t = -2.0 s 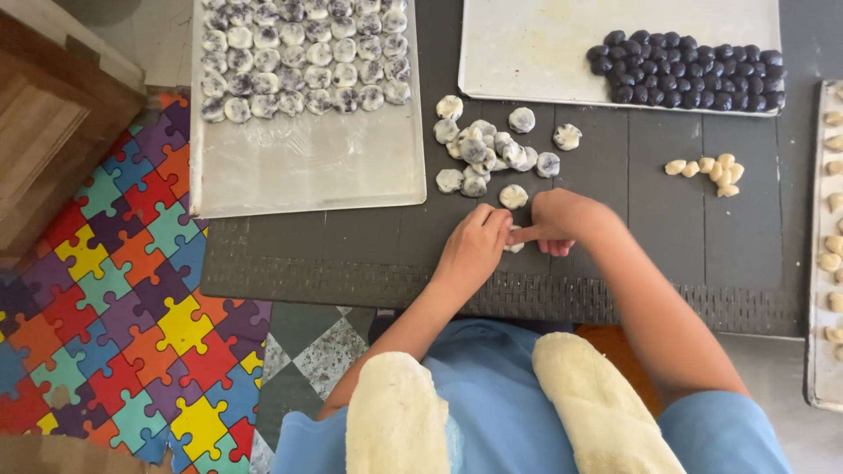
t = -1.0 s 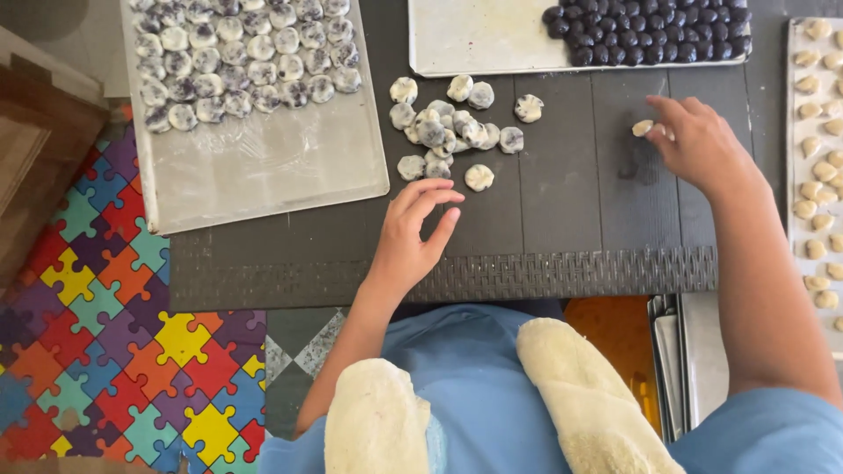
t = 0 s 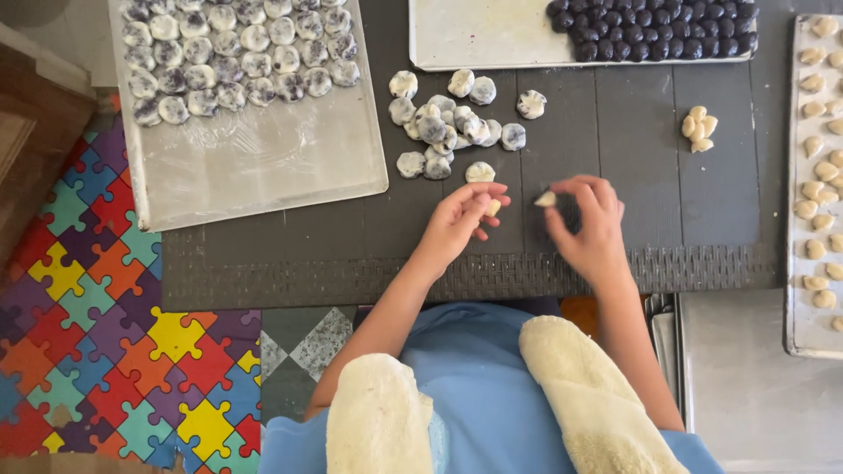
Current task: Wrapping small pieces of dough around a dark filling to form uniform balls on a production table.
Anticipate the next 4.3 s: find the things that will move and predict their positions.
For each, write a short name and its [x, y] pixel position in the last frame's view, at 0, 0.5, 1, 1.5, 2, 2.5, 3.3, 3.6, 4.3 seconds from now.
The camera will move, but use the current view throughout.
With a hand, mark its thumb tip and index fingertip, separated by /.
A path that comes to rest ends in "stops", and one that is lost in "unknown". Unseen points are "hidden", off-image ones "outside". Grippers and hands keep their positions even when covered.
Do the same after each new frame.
small pale dough piece: [491, 207] [467, 220] [447, 224] stops
dark filling ball: hidden hidden [567, 9] [563, 16] [507, 212] stops
dark filling ball: hidden hidden hidden hidden hidden hidden hidden [610, 53] [558, 197]
dark filling ball: hidden hidden hidden hidden hidden hidden hidden [585, 68] [582, 104]
left hand: [487, 198]/[501, 187] [469, 230]/[493, 183] [446, 225]/[458, 195] [436, 214]/[447, 198] [449, 227]/[445, 204] [457, 234]/[460, 229] [454, 226]/[447, 218] [442, 209]/[441, 199] [494, 165]/[496, 154]
right hand: [548, 211]/[555, 193] [514, 221]/[511, 214] [558, 18]/[567, 2] [566, 20]/[568, 14] [506, 219]/[513, 201] [595, 179]/[586, 173] [583, 47]/[597, 39] [616, 53]/[620, 47] [542, 194]/[548, 188]

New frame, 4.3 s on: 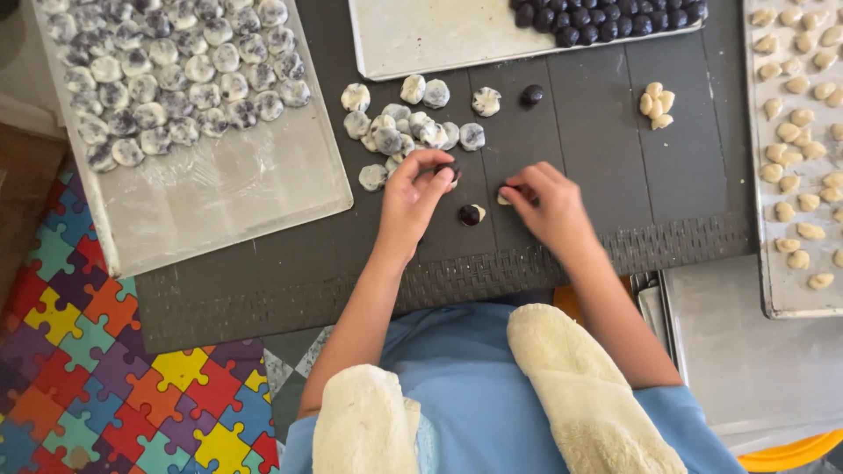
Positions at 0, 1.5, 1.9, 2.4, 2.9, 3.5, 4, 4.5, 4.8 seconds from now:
small pale dough piece: hidden hidden hidden [607, 124] [573, 130] [538, 173] stops
small pale dough piece: hidden hidden hidden hidden [638, 161] [595, 174] stops
dark filling ball: [448, 170] [525, 151] hidden hidden hidden [521, 152] stops
dark filling ball: hidden hidden hidden hidden hidden hidden hidden [544, 101] [552, 168]
dark filling ball: hidden hidden hidden hidden hidden hidden [540, 26] [619, 154] [602, 174]
left hand: [448, 171]/[449, 159] [529, 146]/[521, 143] [584, 90]/[586, 87] [604, 109]/[619, 111] [569, 122]/[584, 117] [531, 37]/[541, 31] [513, 21]/[528, 17] [542, 112]/[560, 94] [557, 177]/[554, 158]
right hand: [503, 191]/[509, 184] [708, 115]/[693, 107] [667, 94]/[674, 97] [621, 140]/[646, 104] [633, 161]/[638, 152] [621, 70]/[606, 70] [539, 33]/[551, 15] [626, 159]/[631, 147] [605, 180]/[609, 177]

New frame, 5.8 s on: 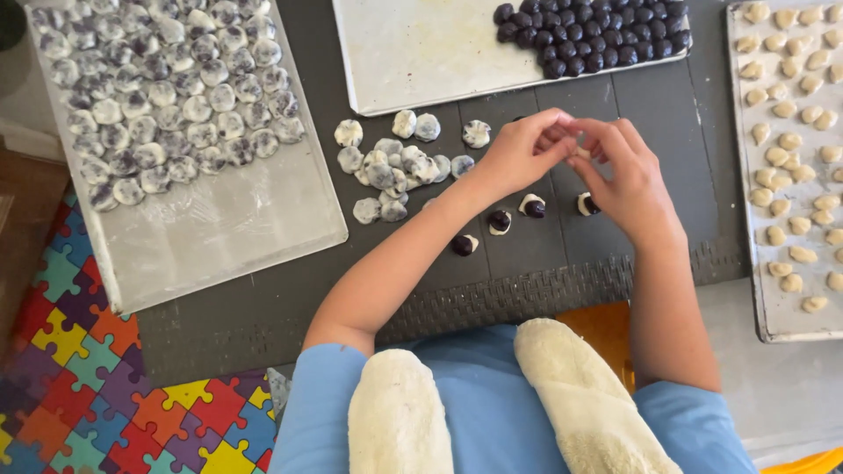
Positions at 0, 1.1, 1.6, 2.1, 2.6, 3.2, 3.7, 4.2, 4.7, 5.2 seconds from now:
small pale dough piece: [584, 204] [584, 204] [584, 204] [584, 204] [599, 217] [619, 233] [588, 234] [586, 223] [583, 224] [594, 228]
small pale dough piece: [580, 153] [544, 152] stops
dark filling ball: [591, 204] [591, 204] [591, 204] [591, 204] [587, 213] [611, 249] [584, 237] [584, 226] [582, 227] hidden
dark filling ball: hidden [502, 29] [499, 26] [600, 144] stops
left hand: [576, 145]/[578, 138] [490, 52]/[497, 45] [501, 34]/[497, 27] [599, 146]/[594, 142] [580, 212]/[578, 193] [610, 242]/[619, 221] [595, 239]/[596, 235] [590, 229]/[580, 206] [582, 234]/[577, 219] [592, 231]/[596, 221]
right hand: [575, 156]/[572, 128] [545, 136]/[551, 133] [662, 86]/[654, 92] [633, 158]/[630, 159] [584, 226]/[590, 207] [615, 249]/[619, 231] [597, 237]/[595, 236] [595, 242]/[606, 213] [591, 242]/[601, 214] [594, 226]/[596, 223]

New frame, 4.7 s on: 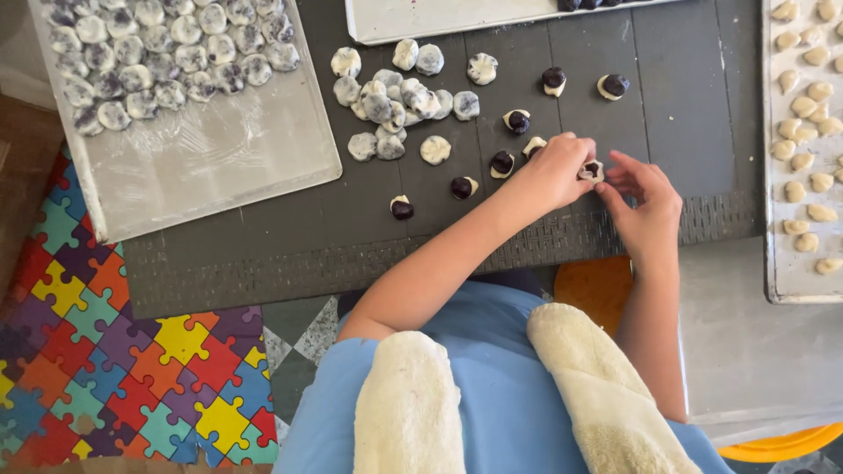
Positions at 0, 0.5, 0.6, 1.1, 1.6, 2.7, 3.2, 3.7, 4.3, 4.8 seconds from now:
small pale dough piece: [533, 146] [533, 146] [533, 146] [533, 146] [533, 146] [533, 146] [533, 146] [533, 146] [554, 151] [577, 157]
small pale dough piece: [591, 171] [603, 174] [597, 176] [604, 173] stops
dark filling ball: [540, 154] [540, 154] [540, 154] [540, 154] [540, 154] [540, 154] [540, 154] [540, 154] [559, 159] [578, 167]
left hand: [589, 184]/[586, 166] [601, 175]/[606, 163] [596, 171]/[596, 169] [602, 183]/[593, 167] [283, 75]/[286, 52] outside outside unknown
right hand: [599, 187]/[612, 155] [603, 172]/[606, 167] [603, 172]/[607, 167] [596, 172]/[632, 195] [688, 159]/[656, 165] unknown

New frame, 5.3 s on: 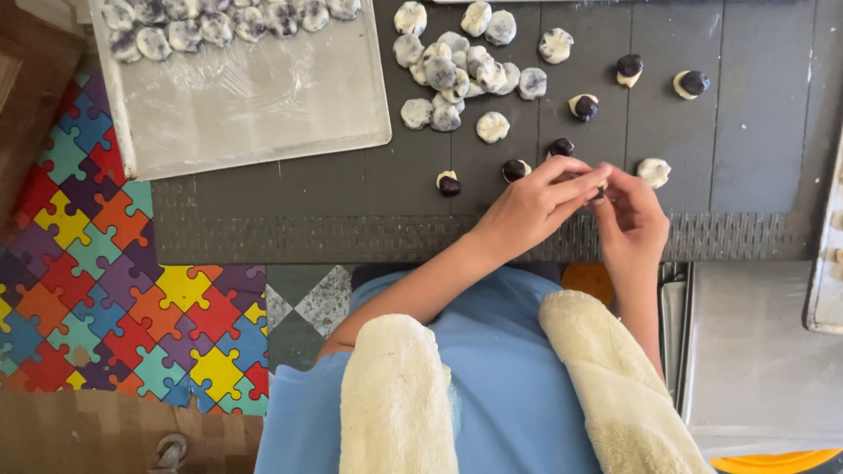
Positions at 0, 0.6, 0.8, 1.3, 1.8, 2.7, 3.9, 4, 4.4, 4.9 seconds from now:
small pale dough piece: [599, 190] [584, 200] [588, 196] [588, 195] [588, 200] [595, 198] [343, 168] [205, 134] [108, 79] [144, 181]
small pale dough piece: [652, 172] [652, 172] [652, 172] [652, 172] [652, 172] hidden [540, 160] [448, 166] [307, 174] [316, 157]
dark filling ball: [597, 196] [578, 203] [586, 196] [587, 193] hidden hidden hidden hidden hidden hidden
left hand: [592, 192]/[605, 171] [580, 209]/[585, 191] [582, 196]/[582, 188] [587, 206]/[589, 189] [584, 209]/[587, 191] [597, 205]/[585, 195] [325, 174]/[333, 156] [207, 138]/[176, 109] [114, 79]/[95, 63] [133, 106]/[92, 55]
right hand: [597, 194]/[606, 167] [587, 196]/[594, 188] [591, 197]/[605, 186] [588, 205]/[598, 188] [592, 205]/[599, 178] [596, 197]/[629, 211] [543, 198]/[536, 165] [451, 200]/[442, 177] [306, 188]/[277, 160] [309, 167]/[291, 142]

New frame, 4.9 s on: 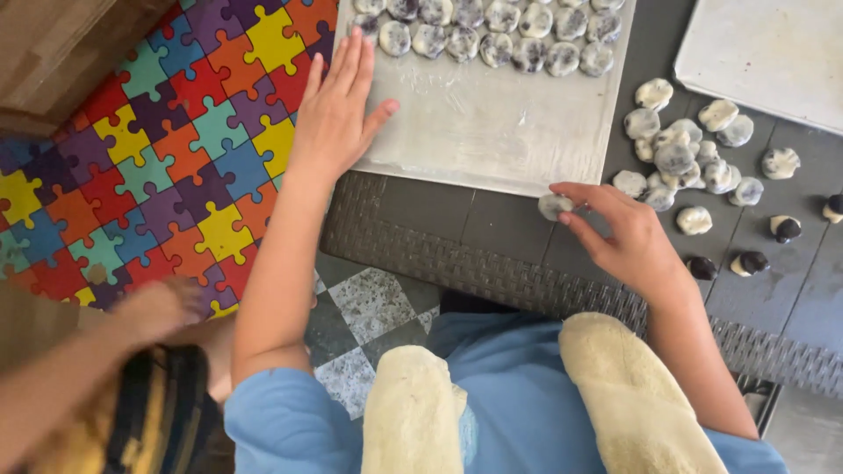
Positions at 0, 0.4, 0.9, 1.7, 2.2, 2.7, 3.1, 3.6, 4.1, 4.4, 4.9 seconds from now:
large metal tray of filled dough discs: [481, 50] [481, 50] [473, 67] [460, 171] stops
small pale dough piece: [355, 166] [353, 244] stops
small pale dough piece: [556, 205] [595, 192] [565, 224] [561, 319] [377, 265] [353, 285] [358, 285] [364, 285] stops
dark filling ball: [753, 262] [753, 262] [753, 262] [753, 262] [753, 262] [753, 262] [753, 262] [753, 262] [753, 262] [753, 262] [713, 221]
left hand: [398, 102]/[366, 38] [321, 74]/[308, 46] [331, 125]/[338, 104] [300, 306]/[290, 280] [338, 279]/[332, 251] [337, 307]/[334, 283] [398, 326]/[364, 276] [400, 303]/[363, 242] [582, 283]/[586, 253] [661, 236]/[665, 213] [680, 225]/[692, 206]
right hand: [565, 220]/[557, 191] [596, 198]/[597, 179] [569, 226]/[573, 206] [560, 330]/[555, 313] [381, 271]/[375, 253] [368, 291]/[366, 271] [414, 280]/[407, 262] [621, 250]/[611, 245] [730, 277]/[717, 269] [769, 287]/[753, 276] [703, 225]/[721, 214]

